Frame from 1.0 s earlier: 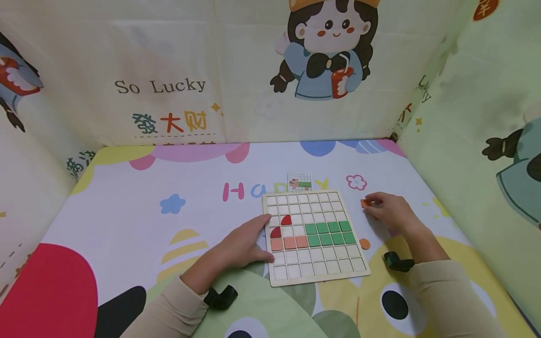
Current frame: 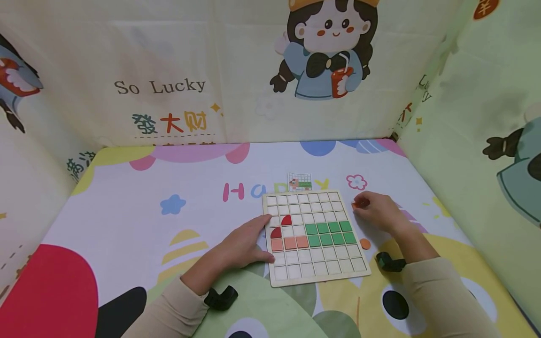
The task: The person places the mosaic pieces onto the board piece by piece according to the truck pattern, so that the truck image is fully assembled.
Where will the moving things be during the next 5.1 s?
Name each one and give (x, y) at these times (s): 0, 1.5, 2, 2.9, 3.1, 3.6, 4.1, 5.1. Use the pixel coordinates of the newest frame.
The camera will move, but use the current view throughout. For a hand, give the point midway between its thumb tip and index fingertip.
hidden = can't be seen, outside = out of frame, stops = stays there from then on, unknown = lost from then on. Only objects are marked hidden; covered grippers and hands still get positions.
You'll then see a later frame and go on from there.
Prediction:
orange square tile: (356, 205) (319, 213) (303, 222) (298, 229) stops
right hand: (356, 208) (318, 216) (302, 225) (295, 232) (295, 232) (308, 221) (337, 213) (377, 215)

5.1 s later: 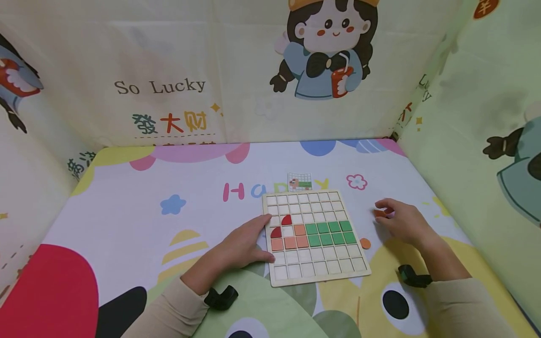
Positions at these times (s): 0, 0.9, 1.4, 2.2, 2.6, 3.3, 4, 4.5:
orange square tile: (379, 214) (375, 212) (373, 209) (375, 213) (359, 210) (337, 209) (312, 211) (300, 215)
right hand: (377, 215) (374, 216) (372, 211) (376, 216) (360, 211) (335, 213) (310, 218) (298, 220)

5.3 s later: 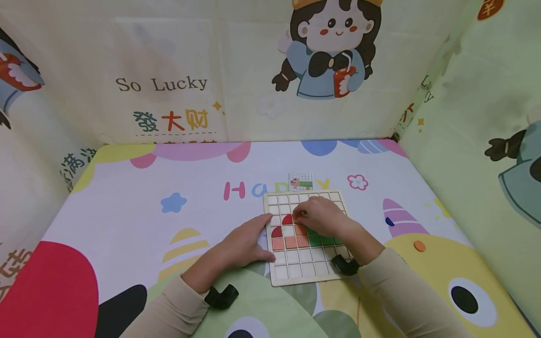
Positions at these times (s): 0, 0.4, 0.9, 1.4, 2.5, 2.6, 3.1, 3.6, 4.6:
right hand: (295, 221) (295, 222) (295, 224) (313, 213) (363, 235) (364, 236) (365, 244) stops

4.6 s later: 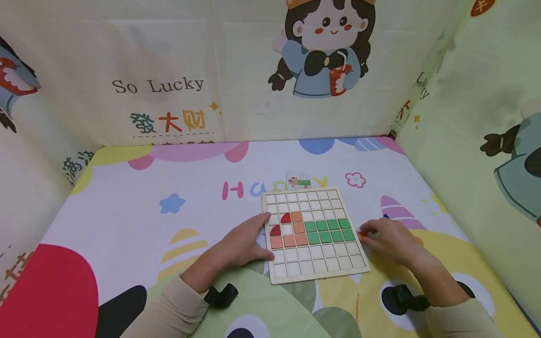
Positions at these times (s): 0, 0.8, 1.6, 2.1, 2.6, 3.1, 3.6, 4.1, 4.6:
orange round tile: (361, 236) (360, 234) (351, 242) (346, 245) (343, 247) stops
right hand: (361, 241) (361, 238) (350, 245) (345, 249) (343, 251) (341, 252) (339, 254) (338, 255) (339, 251)

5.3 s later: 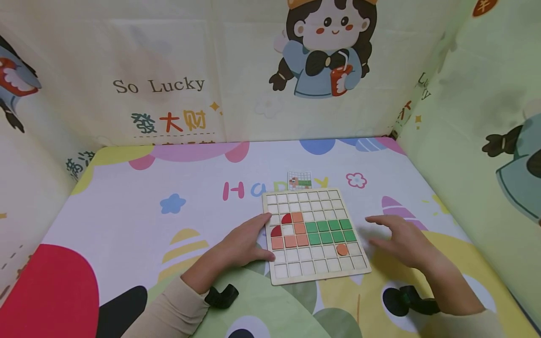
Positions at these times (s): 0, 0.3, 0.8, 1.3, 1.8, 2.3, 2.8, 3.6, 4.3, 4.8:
orange round tile: (419, 242) (419, 242) (419, 242) (419, 242) (419, 242) (419, 242) (417, 241) (416, 240) (409, 233) (393, 226)
right hand: (370, 233) (381, 230) (397, 235) (403, 242) (408, 240) (416, 243) (419, 243) (419, 242) (411, 235) (394, 231)

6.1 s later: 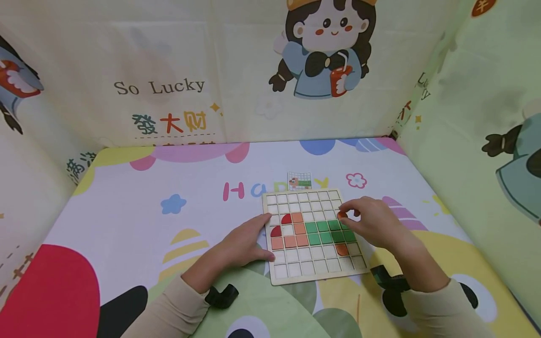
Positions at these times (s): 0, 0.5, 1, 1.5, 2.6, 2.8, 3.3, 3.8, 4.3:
orange round tile: (342, 215) (313, 225) (300, 233) (294, 241) (291, 253) stops
right hand: (341, 219) (313, 231) (297, 240) (293, 247) (290, 260) (290, 261) (294, 253) (322, 226) (351, 215)

